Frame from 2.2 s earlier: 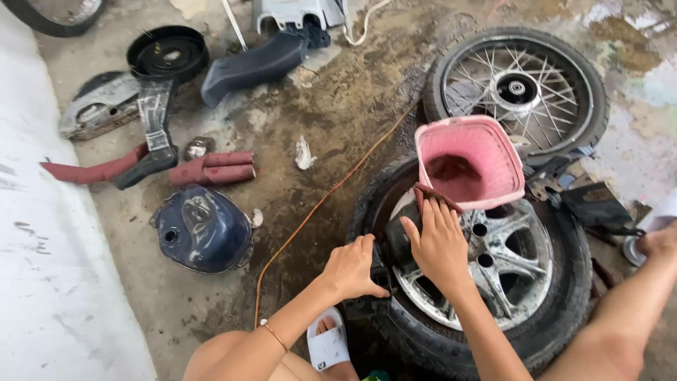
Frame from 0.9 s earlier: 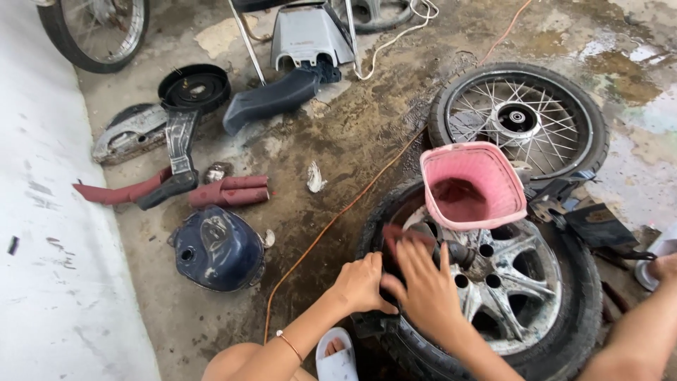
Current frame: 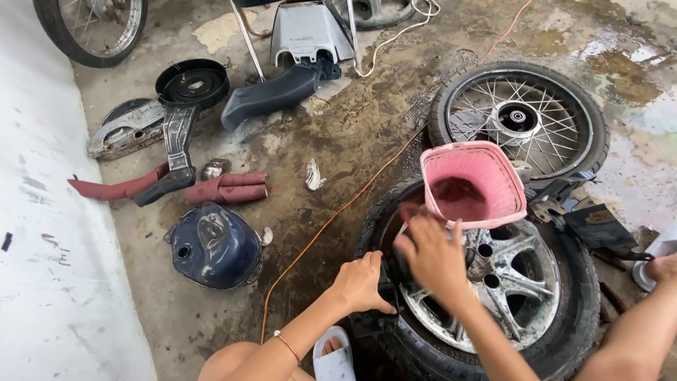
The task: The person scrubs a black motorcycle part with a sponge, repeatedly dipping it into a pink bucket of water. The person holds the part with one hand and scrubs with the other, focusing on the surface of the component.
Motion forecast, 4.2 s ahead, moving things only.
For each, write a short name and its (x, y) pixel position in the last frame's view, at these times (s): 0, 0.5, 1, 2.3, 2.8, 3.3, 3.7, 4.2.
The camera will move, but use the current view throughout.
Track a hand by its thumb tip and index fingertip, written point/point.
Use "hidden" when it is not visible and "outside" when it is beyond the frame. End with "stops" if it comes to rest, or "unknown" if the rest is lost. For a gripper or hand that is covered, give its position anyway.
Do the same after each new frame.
reddish-brown scrubbing pad: (416, 216) (400, 234) (393, 250) (400, 244) (409, 255) (409, 232) (426, 218) (419, 220)
right hand: (396, 239)/(410, 216) (382, 271)/(397, 238) (379, 293)/(387, 255) (382, 285)/(395, 248) (381, 301)/(405, 263) (381, 265)/(401, 231) (402, 240)/(418, 214) (397, 238)/(414, 217)

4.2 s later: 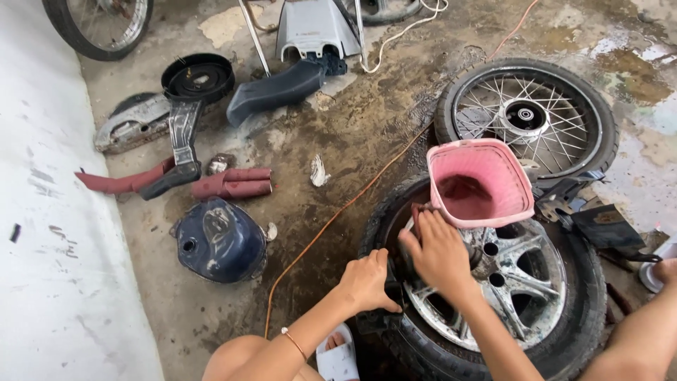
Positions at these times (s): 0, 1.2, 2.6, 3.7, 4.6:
reddish-brown scrubbing pad: (424, 215) (407, 233) (399, 238) (414, 221) (415, 242)
right hand: (402, 233)/(420, 213) (394, 269)/(406, 232) (397, 266)/(397, 239) (405, 240)/(408, 224) (401, 269)/(408, 240)

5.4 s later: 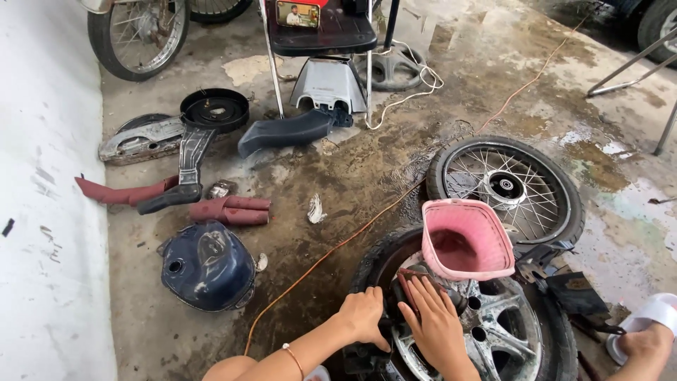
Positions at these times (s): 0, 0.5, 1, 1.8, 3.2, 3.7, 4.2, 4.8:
reddish-brown scrubbing pad: (415, 284) (409, 287) (398, 279) (401, 283) (414, 267) (414, 263) (420, 263) (399, 281)
right hand: (402, 308)/(408, 280) (404, 312)/(405, 287) (397, 302)/(398, 279) (405, 305)/(402, 281) (422, 279)/(411, 264) (417, 276)/(411, 260) (417, 276)/(417, 261) (401, 303)/(393, 277)

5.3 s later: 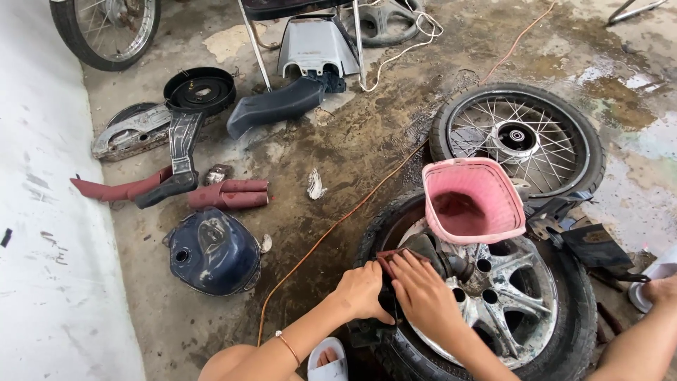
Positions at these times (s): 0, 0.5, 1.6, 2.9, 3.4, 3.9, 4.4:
reddish-brown scrubbing pad: (397, 260) (393, 262) (396, 246) (402, 241) (402, 241) (404, 241) (414, 230)
left hand: (395, 325)/(377, 270) (397, 324)/(367, 279) (399, 324)/(365, 285) stops
right hand: (394, 284)/(390, 261) (399, 281)/(390, 261) (404, 256)/(396, 253) (402, 257)/(403, 239) (406, 256)/(406, 244) (404, 258)/(405, 242) (412, 241)/(414, 229)

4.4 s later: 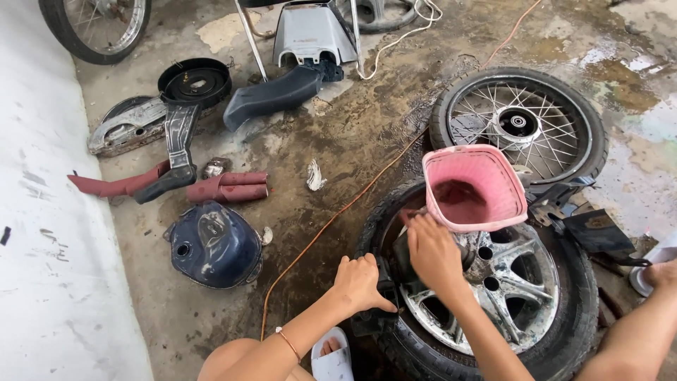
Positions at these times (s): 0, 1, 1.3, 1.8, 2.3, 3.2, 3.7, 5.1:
reddish-brown scrubbing pad: (414, 219) (413, 218) (399, 245) (399, 243) (396, 246) (405, 227) (410, 226) (419, 217)
right hand: (411, 230)/(413, 218) (411, 223)/(410, 220) (395, 265)/(394, 247) (396, 265)/(397, 244) (394, 267)/(391, 248) (405, 244)/(404, 228) (415, 242)/(413, 224) (415, 230)/(416, 220)

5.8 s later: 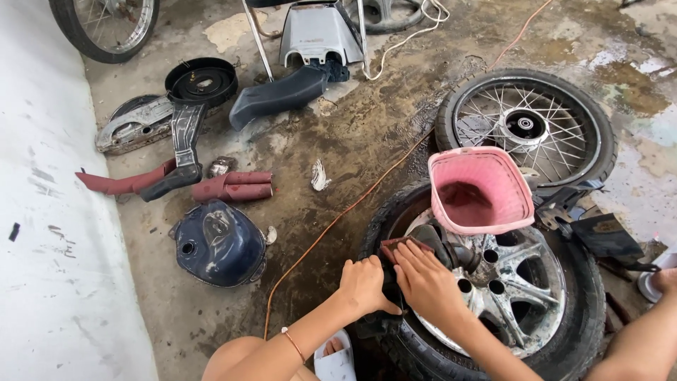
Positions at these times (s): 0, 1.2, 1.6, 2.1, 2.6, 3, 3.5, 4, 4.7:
reddish-brown scrubbing pad: (400, 250) (411, 226) (402, 250) (401, 240) (416, 221) (408, 227) (397, 247) (402, 238) (401, 256)
right hand: (397, 268)/(395, 251) (410, 243)/(418, 239) (398, 271)/(397, 251) (399, 258)/(400, 240) (413, 226)/(414, 239) (406, 235)/(408, 228) (392, 266)/(391, 248) (405, 255)/(401, 238) (393, 278)/(394, 257)

